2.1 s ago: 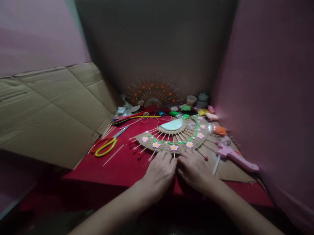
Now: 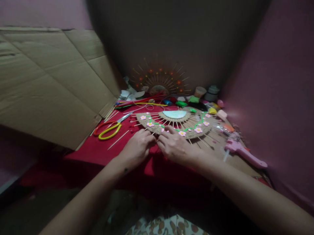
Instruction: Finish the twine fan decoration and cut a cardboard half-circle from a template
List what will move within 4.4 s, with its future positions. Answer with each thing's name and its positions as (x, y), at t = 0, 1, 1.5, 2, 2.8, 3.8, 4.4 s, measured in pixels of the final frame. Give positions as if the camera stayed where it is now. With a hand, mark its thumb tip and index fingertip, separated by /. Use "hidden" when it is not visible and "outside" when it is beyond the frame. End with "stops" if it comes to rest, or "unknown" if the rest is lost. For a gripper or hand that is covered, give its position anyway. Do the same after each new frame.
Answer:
red pipe cleaner: hidden hidden hidden (138, 211) (153, 146) (157, 191) (151, 179)
left hand: (151, 142)/(153, 147) (150, 145)/(151, 146) (152, 147)/(151, 148) (156, 151)/(156, 156) (150, 148)/(149, 150) (153, 152)/(153, 157) (150, 149)/(147, 151)

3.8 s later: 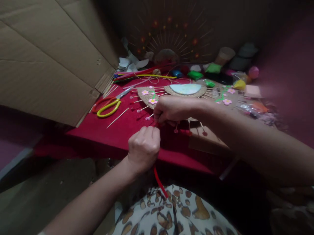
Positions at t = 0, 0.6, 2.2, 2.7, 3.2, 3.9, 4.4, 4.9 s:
red pipe cleaner: (156, 174) (151, 161) (153, 78) (158, 75) (159, 76) (158, 80) (158, 83) (184, 64)
scissors with red and yellow handles: (112, 102) (112, 102) (86, 113) (118, 149) (129, 146) (133, 141) (134, 139) (110, 97)
left hand: (154, 133)/(154, 138) (150, 130)/(148, 132) (96, 119)/(95, 108) (115, 149)/(125, 144) (130, 147)/(133, 145) (130, 140)/(135, 134) (131, 140)/(133, 134) (113, 99)/(107, 102)
right hand: (161, 123)/(159, 127) (161, 128)/(162, 132) (159, 115)/(162, 122) (160, 116)/(160, 118) (159, 115)/(160, 119) (158, 116)/(161, 120) (159, 115)/(165, 121) (171, 97)/(172, 101)

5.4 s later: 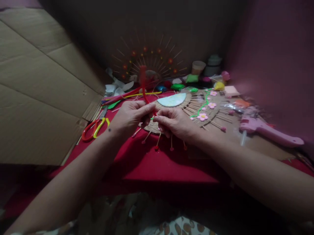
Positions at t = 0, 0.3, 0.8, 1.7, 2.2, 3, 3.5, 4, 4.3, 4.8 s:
twine fan decoration with pink flowers: (174, 113) (174, 113) (174, 113) (174, 113) (172, 113) (160, 110) (162, 114) stops
red pipe cleaner: (144, 91) (135, 94) (158, 78) (113, 105) (104, 106) (73, 103) (81, 104) (89, 105) (91, 105) (93, 105)
yellow clay packet: (219, 86) (219, 86) (219, 86) (219, 86) (219, 86) (219, 86) (219, 86) (221, 105) (226, 109) (222, 70)
left hand: (156, 106)/(157, 112) (147, 98)/(149, 102) (145, 101)/(148, 112) (147, 110)/(151, 108) (140, 105)/(143, 102) (118, 96)/(118, 88) (123, 98)/(122, 91) (129, 99)/(127, 94) (130, 99)/(128, 94) (131, 100)/(131, 95)
right hand: (154, 117)/(158, 124) (154, 119)/(157, 124) (162, 117)/(165, 121) (200, 74)/(198, 81) (195, 104)/(194, 104) (178, 103)/(179, 102) (193, 91)/(190, 94) (226, 104)/(224, 102) (236, 111)/(230, 105) (225, 75)/(230, 72)

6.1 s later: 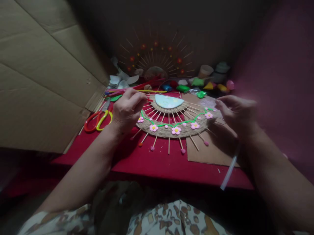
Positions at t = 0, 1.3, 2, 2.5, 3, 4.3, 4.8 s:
red pipe cleaner: (146, 100) (120, 166) (126, 171) (125, 173) (127, 176) hidden (165, 151)
left hand: (145, 101)/(147, 100) (158, 153)/(161, 154) (165, 152)/(165, 152) (163, 153)/(165, 156) (163, 153)/(166, 149) (164, 157)/(161, 159) (165, 157)/(161, 161)
right hand: (218, 101)/(215, 101) (175, 148)/(175, 153) (173, 151)/(169, 152) (168, 149)/(171, 154) (168, 148)/(169, 152) (170, 151)/(170, 153) (170, 150)/(171, 153)

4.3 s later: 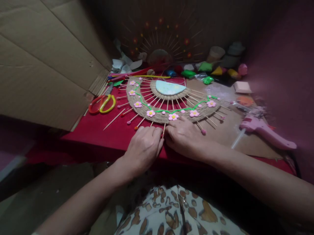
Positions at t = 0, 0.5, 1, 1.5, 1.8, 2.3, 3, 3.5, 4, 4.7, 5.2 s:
twine fan decoration with pink flowers: (167, 102) (167, 102) (167, 102) (166, 103) (169, 104) (170, 104) (173, 103) stops
red pipe cleaner: hidden (164, 134) (162, 135) (158, 134) (156, 134) (153, 133) (154, 131) (153, 131) (152, 131) (149, 133) hidden
left hand: (162, 139)/(159, 141) (162, 139)/(159, 143) (160, 138)/(158, 143) (156, 141)/(155, 145) (155, 140)/(154, 145) (149, 137)/(148, 137) (152, 136)/(153, 139) (153, 132)/(153, 135) (151, 135)/(152, 137) (149, 129)/(146, 130) (150, 125)/(149, 128)
right hand: (168, 134)/(169, 136) (169, 133)/(170, 136) (166, 132)/(168, 135) (160, 135)/(166, 137) (160, 138)/(165, 138) (159, 131)/(160, 137) (157, 126)/(164, 131) (156, 126)/(161, 131) (158, 126)/(165, 132) (156, 130)/(156, 135) (155, 133)/(154, 137)

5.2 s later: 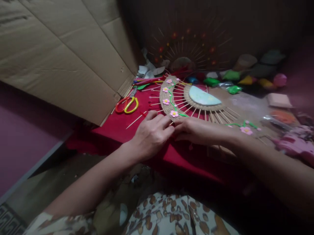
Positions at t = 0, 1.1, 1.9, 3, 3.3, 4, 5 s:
red pipe cleaner: hidden (174, 107) (180, 106) (190, 86) (176, 103) (207, 131) (204, 139)
scissors with red and yellow handles: (130, 101) hidden (148, 147) (125, 110) (129, 105) (131, 108) (131, 108)
right hand: (175, 138)/(174, 142) (179, 127)/(180, 132) (179, 127)/(182, 134) (185, 110)/(185, 114) (186, 117)/(187, 121) (223, 139)/(221, 145) (208, 139)/(208, 141)

